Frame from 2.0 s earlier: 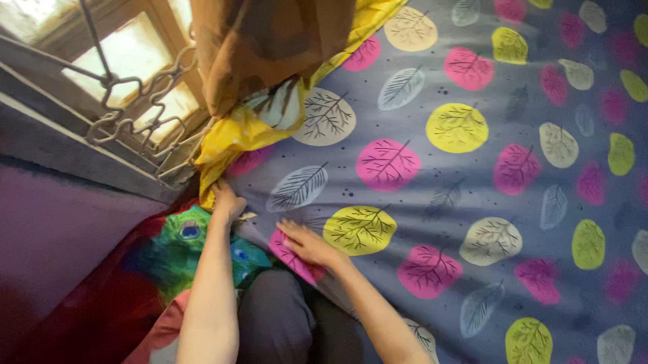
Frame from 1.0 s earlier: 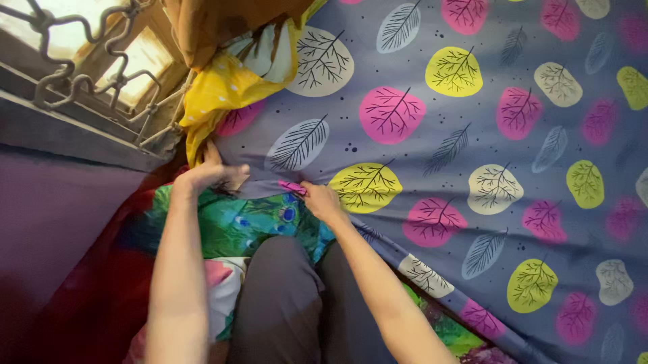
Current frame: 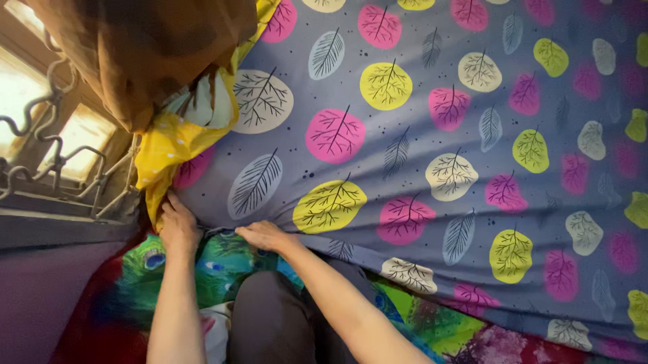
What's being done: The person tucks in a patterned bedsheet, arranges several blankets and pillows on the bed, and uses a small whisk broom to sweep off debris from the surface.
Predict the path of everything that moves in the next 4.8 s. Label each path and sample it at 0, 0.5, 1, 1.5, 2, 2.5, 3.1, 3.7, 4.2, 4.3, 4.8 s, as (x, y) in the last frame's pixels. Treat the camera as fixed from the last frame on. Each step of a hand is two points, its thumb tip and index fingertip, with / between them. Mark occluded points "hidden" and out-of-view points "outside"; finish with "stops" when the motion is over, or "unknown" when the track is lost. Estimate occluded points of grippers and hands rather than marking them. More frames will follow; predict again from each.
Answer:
left hand: (200, 230)/(165, 189) (198, 218)/(165, 194) (197, 212)/(173, 208) (212, 184)/(178, 166) unknown
right hand: (240, 230)/(247, 237) (295, 241)/(283, 234) (278, 232)/(290, 243) (310, 184)/(304, 180) unknown

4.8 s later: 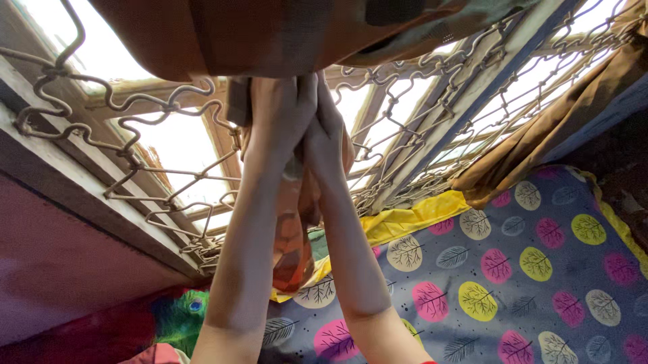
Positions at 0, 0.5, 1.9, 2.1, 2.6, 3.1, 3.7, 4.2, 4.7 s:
grey leaf-patterned bedsheet with yellow border: (476, 283) (476, 283) (374, 326) (367, 331) (362, 328) (372, 342) (347, 361) (351, 361) outside
brown patterned curtain: (289, 56) (291, 152) (292, 255) stops
left hand: (311, 67)/(309, 44) (289, 239)/(279, 213) (265, 267)/(249, 252) (270, 275)/(253, 258) (276, 308)/(289, 292) (225, 298)/(229, 295) (211, 290)/(210, 278) (238, 282)/(244, 287) (237, 281)/(238, 289)
right hand: (305, 99)/(318, 60) (290, 252)/(286, 245) (318, 260)/(323, 259) (318, 256)/(324, 257) (278, 258)/(290, 253) (237, 283)/(248, 283) (224, 312)/(228, 301) (221, 320)/(227, 311) (218, 325)/(222, 317)

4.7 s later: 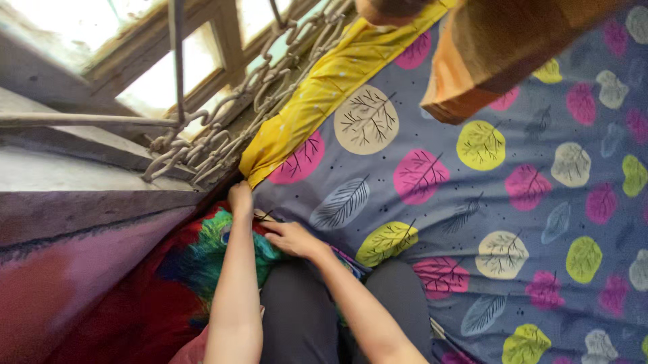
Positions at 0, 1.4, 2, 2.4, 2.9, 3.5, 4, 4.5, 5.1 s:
grey leaf-patterned bedsheet with yellow border: (466, 202) (508, 173) (504, 114) (531, 101) (528, 103) (559, 21) (566, 0) (534, 21) (565, 5)
left hand: (245, 175)/(251, 183) (431, 116)/(422, 83) (434, 102)/(414, 51) (431, 105)/(407, 59) (433, 104)/(406, 59) (434, 2)/outside (445, 10)/(441, 0) (430, 39)/(435, 31) outside
right hand: (268, 238)/(264, 226) (458, 129)/(475, 107) (467, 81)/(476, 96) (468, 80)/(477, 95) (469, 80)/(475, 96) (479, 62)/(480, 75) outside outside outside

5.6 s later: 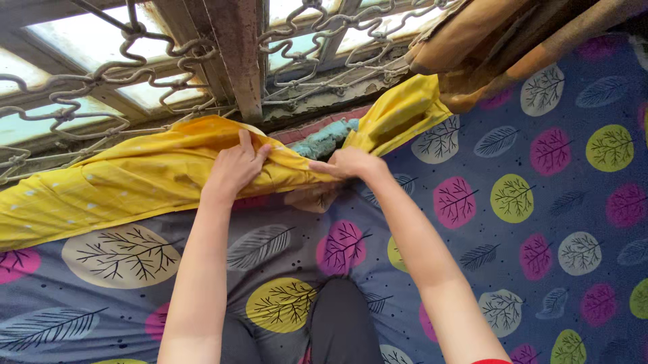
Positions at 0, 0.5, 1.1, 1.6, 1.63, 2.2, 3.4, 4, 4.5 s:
grey leaf-patterned bedsheet with yellow border: (364, 233) (356, 228) (352, 230) (343, 230) (342, 230) (387, 229) (387, 229) (449, 216) (449, 212)
left hand: (266, 144)/(242, 133) (274, 164)/(248, 141) (253, 155)/(244, 156) (269, 186)/(261, 183) (271, 189)/(262, 178) (274, 196)/(262, 164) (359, 245)/(354, 215) (360, 157)/(361, 138) (393, 114)/(401, 103)
right hand: (313, 167)/(337, 173) (302, 126)/(297, 115) (266, 148)/(269, 145) (276, 137)/(282, 139) (278, 132)/(286, 136) (325, 190)/(337, 169) (447, 260)/(442, 252) (390, 112)/(394, 96) (395, 112)/(396, 111)

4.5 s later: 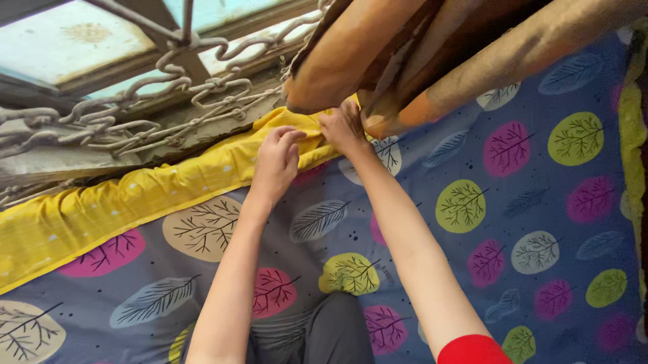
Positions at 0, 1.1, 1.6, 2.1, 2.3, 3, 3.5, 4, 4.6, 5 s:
grey leaf-patterned bedsheet with yellow border: (385, 238) (389, 246) (392, 250) (387, 248) (385, 248) (377, 247) (372, 251) (396, 244) (471, 247) (502, 229)
left hand: (295, 149)/(303, 136) (325, 128)/(318, 122) (317, 110)/(320, 100) (345, 148)/(337, 151) (341, 164)/(312, 149) (291, 131)/(276, 120) (265, 160)/(237, 144) (249, 153)/(233, 148) (392, 206)/(402, 193) (384, 145)/(369, 122)
right hand: (322, 125)/(324, 123) (347, 163)/(359, 144) (344, 133)/(341, 133) (358, 124)/(356, 119) (327, 94)/(324, 94) (318, 128)/(328, 128) (296, 139)/(290, 139) (276, 151)/(281, 125) (428, 170)/(432, 179) (398, 183)/(411, 184)

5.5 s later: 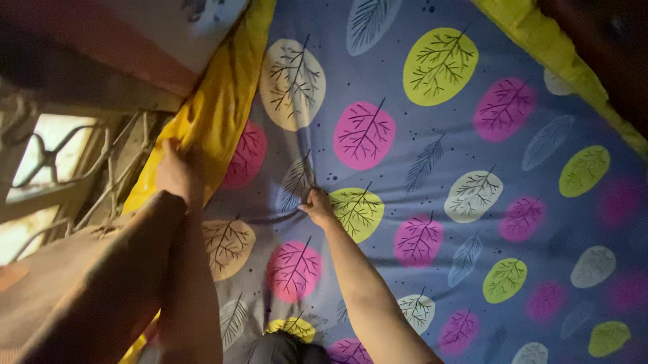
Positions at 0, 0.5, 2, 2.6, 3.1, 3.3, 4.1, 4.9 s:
grey leaf-patterned bedsheet with yellow border: (405, 197) (397, 181) (314, 217) (313, 211) (317, 205) stops
brown curtain with orange patches: (86, 293) (86, 293) (86, 293) (86, 293) (86, 293) (86, 293) outside hidden
left hand: (192, 147)/(176, 147) (184, 165)/(183, 169) (211, 201)/(192, 200) (199, 191)/(159, 184) (198, 195)/(173, 188) (202, 197)/(180, 194) (109, 359)/(11, 358) outside
right hand: (298, 206)/(310, 200) (295, 207)/(308, 200) (154, 134)/(151, 129) (186, 184)/(196, 155) (181, 162)/(175, 145) (217, 188)/(196, 164) outside unknown

